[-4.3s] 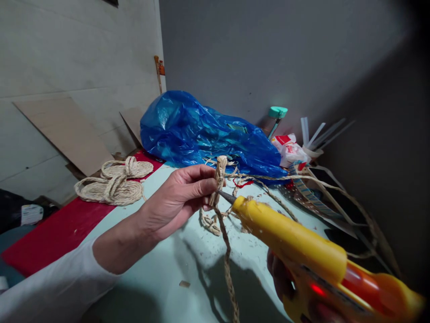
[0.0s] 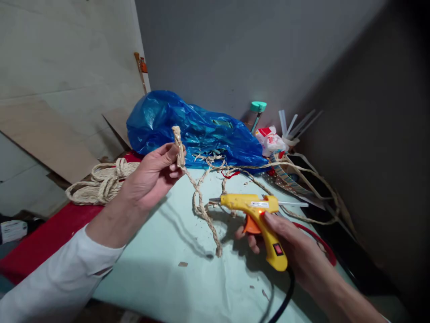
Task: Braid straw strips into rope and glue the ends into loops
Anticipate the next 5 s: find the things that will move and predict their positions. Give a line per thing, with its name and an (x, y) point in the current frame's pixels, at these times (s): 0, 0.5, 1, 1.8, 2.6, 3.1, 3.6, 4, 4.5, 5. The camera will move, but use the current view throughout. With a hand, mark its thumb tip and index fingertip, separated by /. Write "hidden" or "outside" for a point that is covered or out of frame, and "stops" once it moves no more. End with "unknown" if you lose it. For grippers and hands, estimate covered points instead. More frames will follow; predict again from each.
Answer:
yellow hot glue gun: (258, 218) (253, 233) (258, 237) stops
looped braided straw rope: (180, 157) (195, 168) (208, 184) (232, 200) (238, 210) (236, 208) (239, 200) (237, 201) (252, 191) (251, 195)
left hand: (188, 150)/(180, 152) (205, 166)/(195, 164) (218, 174)/(210, 174) (235, 204)/(231, 204) (238, 222)/(235, 217) (233, 199)/(236, 207) (236, 213)/(231, 214) (235, 212)/(228, 215) (214, 183)/(214, 173) (210, 180)/(211, 201)
right hand: (262, 211)/(241, 231) (256, 232)/(267, 248) (242, 261)/(220, 250) (244, 195)/(245, 195) (245, 194)/(245, 187) (246, 189)/(248, 180) (257, 185)/(266, 174) (256, 187)/(262, 175) (270, 176)/(275, 173) (266, 178)/(274, 174)

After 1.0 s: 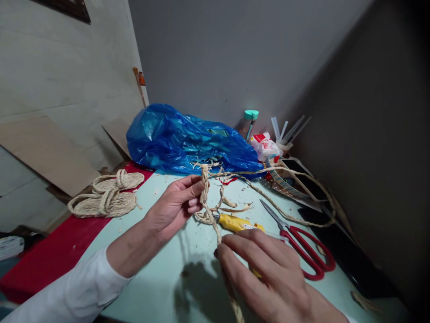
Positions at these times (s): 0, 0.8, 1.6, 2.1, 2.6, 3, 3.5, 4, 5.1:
looped braided straw rope: (204, 193) (228, 207) (234, 217) (233, 215) (235, 207) (233, 208) (247, 198) (246, 201) (235, 211)
left hand: (214, 183)/(206, 183) (231, 211)/(228, 211) (235, 229)/(232, 223) (229, 206)/(233, 214) (233, 220)/(228, 221) (232, 219)/(225, 221) (210, 192)/(211, 182) (207, 189)/(208, 209) (225, 217)/(230, 214)
right hand: (238, 266)/(217, 256) (238, 202)/(240, 202) (239, 201)/(240, 194) (241, 196)/(243, 187) (251, 192)/(258, 181) (250, 194)/(255, 182) (262, 182)/(267, 180) (258, 185)/(266, 180) (247, 203)/(255, 192)

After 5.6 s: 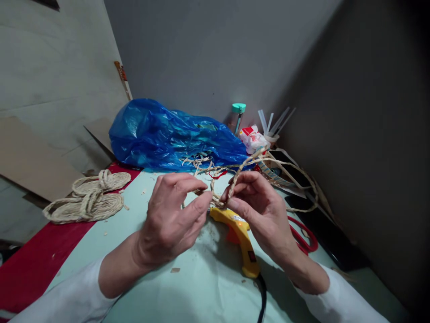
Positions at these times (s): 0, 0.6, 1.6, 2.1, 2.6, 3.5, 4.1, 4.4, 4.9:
looped braided straw rope: (220, 199) (215, 196) (219, 192) (224, 194) (225, 198) (260, 189) (246, 201) (237, 201) (230, 211)
left hand: (200, 205)/(217, 198) (205, 198)/(215, 193) (214, 200)/(212, 192) (213, 203)/(213, 197) (213, 206)/(214, 199) (204, 190)/(197, 195) (213, 200)/(200, 210) (211, 196)/(208, 200) (208, 188)/(204, 194)
right hand: (227, 199)/(234, 186) (218, 213)/(215, 208) (223, 208)/(230, 191) (224, 201)/(223, 198) (223, 205)/(226, 195) (260, 195)/(264, 181) (248, 206)/(248, 195) (239, 204)/(238, 194) (232, 212)/(229, 207)

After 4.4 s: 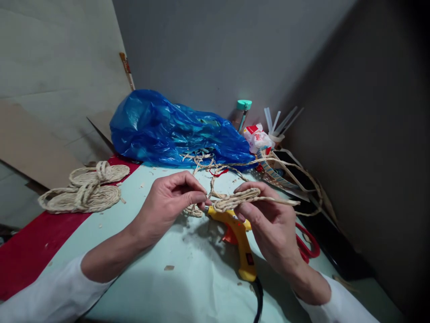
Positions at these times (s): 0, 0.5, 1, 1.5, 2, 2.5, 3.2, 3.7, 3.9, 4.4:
looped braided straw rope: (236, 199) (228, 210) (232, 209) (257, 203) (241, 207) (229, 213) (201, 182) (203, 186) (200, 182) (195, 177)
left hand: (209, 193)/(206, 197) (207, 185)/(202, 190) (208, 189)/(206, 185) (185, 168)/(168, 186) (209, 192)/(201, 207) (225, 219)/(225, 214) (205, 187)/(200, 173) (208, 188)/(201, 172) (205, 184)/(199, 169) (197, 177)/(192, 164)
right hand: (239, 203)/(238, 193) (231, 211)/(228, 206) (236, 209)/(231, 208) (270, 194)/(252, 202) (252, 200)/(242, 203) (234, 209)/(229, 212) (225, 216)/(232, 212) (221, 233)/(222, 219) (213, 249)/(215, 249) (227, 232)/(231, 247)

